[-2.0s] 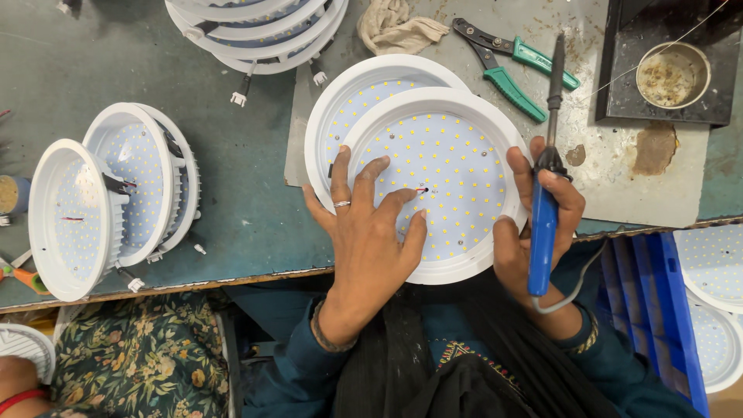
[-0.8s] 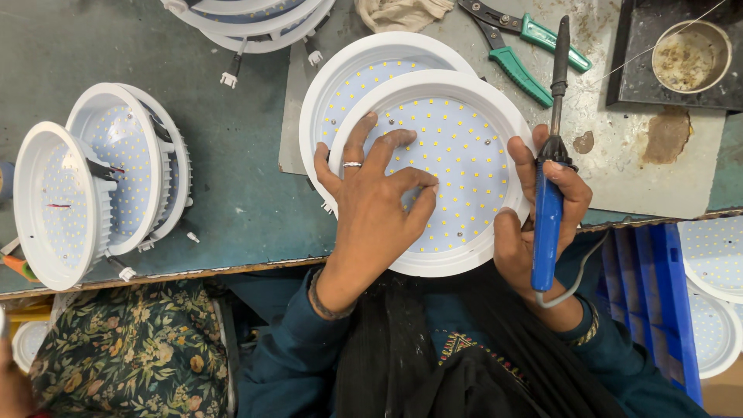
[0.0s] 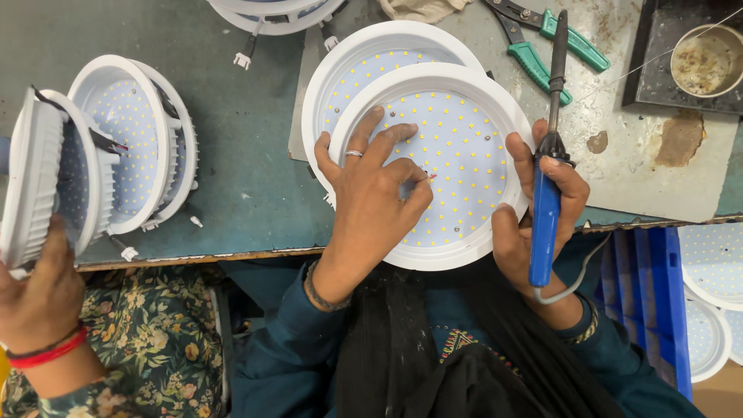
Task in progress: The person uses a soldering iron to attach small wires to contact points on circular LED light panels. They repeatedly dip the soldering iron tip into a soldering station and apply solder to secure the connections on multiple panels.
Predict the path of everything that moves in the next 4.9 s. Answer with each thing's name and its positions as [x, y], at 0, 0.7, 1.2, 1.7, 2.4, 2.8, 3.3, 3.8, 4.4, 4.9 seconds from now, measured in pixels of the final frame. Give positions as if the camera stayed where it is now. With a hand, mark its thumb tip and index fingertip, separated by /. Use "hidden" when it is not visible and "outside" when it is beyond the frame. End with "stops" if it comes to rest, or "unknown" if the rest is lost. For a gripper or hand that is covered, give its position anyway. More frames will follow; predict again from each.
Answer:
blue-handled soldering iron: [549, 165] [587, 176] [594, 223] [586, 208] [592, 202] stops
round white LED panel: [432, 167] [426, 167] [416, 166] [412, 162] [418, 162] [417, 165] [420, 165] [415, 171] [410, 177] [405, 174]
left hand: [426, 184]/[418, 189] [416, 181]/[410, 185] [409, 180]/[402, 180] [408, 175]/[401, 171] [411, 174]/[402, 175] [418, 178]/[413, 177] [419, 181]/[413, 182] [409, 188]/[404, 189] [401, 193]/[399, 193] [401, 186]/[397, 190]
right hand: [506, 206]/[543, 157] [546, 203]/[591, 175] [618, 227]/[623, 201] [602, 200]/[600, 188] [616, 198]/[638, 182] [617, 198]/[645, 180] [617, 194]/[638, 176] [624, 198]/[635, 183] [624, 204]/[653, 183] [616, 205]/[638, 179]

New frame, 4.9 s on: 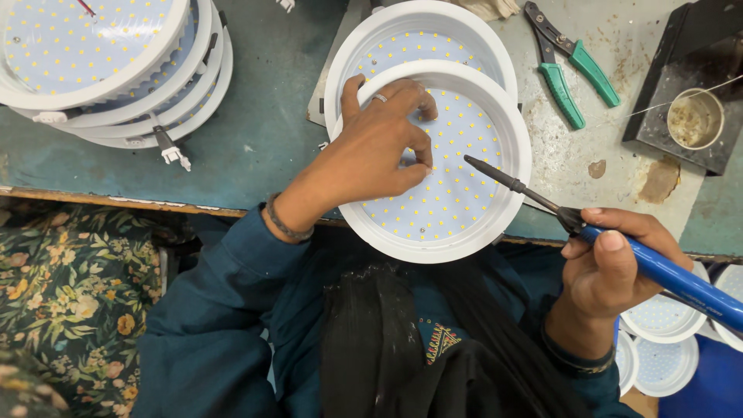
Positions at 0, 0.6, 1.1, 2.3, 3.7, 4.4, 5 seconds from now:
blue-handled soldering iron: [593, 233] [575, 235] [563, 232] [587, 176] [569, 158] [577, 153] [635, 203]
left hand: [420, 172]/[415, 175] [414, 171]/[411, 176] [412, 168]/[409, 175] [352, 194]/[293, 138] [428, 180]/[423, 180] [426, 178]/[419, 182] [424, 176]/[415, 181]
right hand: [616, 237]/[636, 220] [590, 236]/[584, 224] [563, 225]/[548, 212] [590, 213]/[605, 161] [504, 182]/[564, 155] [511, 180]/[574, 151] [639, 246]/[691, 196]

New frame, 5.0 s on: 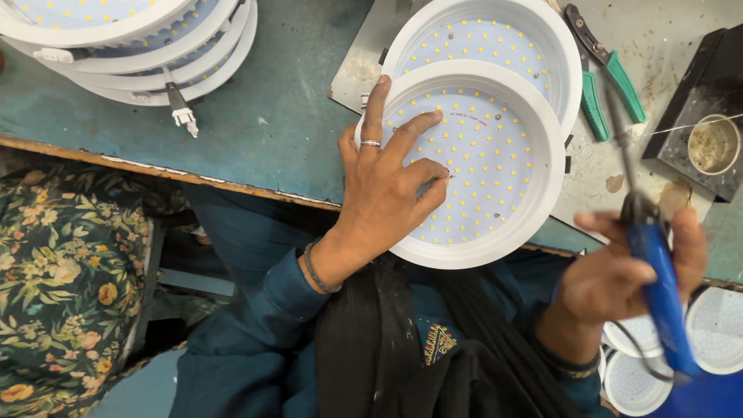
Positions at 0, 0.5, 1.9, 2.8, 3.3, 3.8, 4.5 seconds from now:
blue-handled soldering iron: [644, 226] [584, 262] [579, 266] [647, 256] [722, 248] [641, 210] [599, 173]
round white LED panel: [461, 165] [453, 165] [448, 163] [445, 170] hidden hidden outside
round white LED panel: [483, 53] [483, 53] [483, 53] [483, 53] [483, 53] [483, 53] [470, 145]
left hand: [443, 181]/[433, 185] [438, 181]/[427, 185] [438, 178]/[424, 182] [383, 133]/[367, 90] unknown
right hand: [647, 268]/[695, 224] [583, 256]/[581, 238] [575, 256]/[574, 239] [676, 268]/[679, 247] outside [621, 235]/[648, 197] [514, 199]/[606, 155]

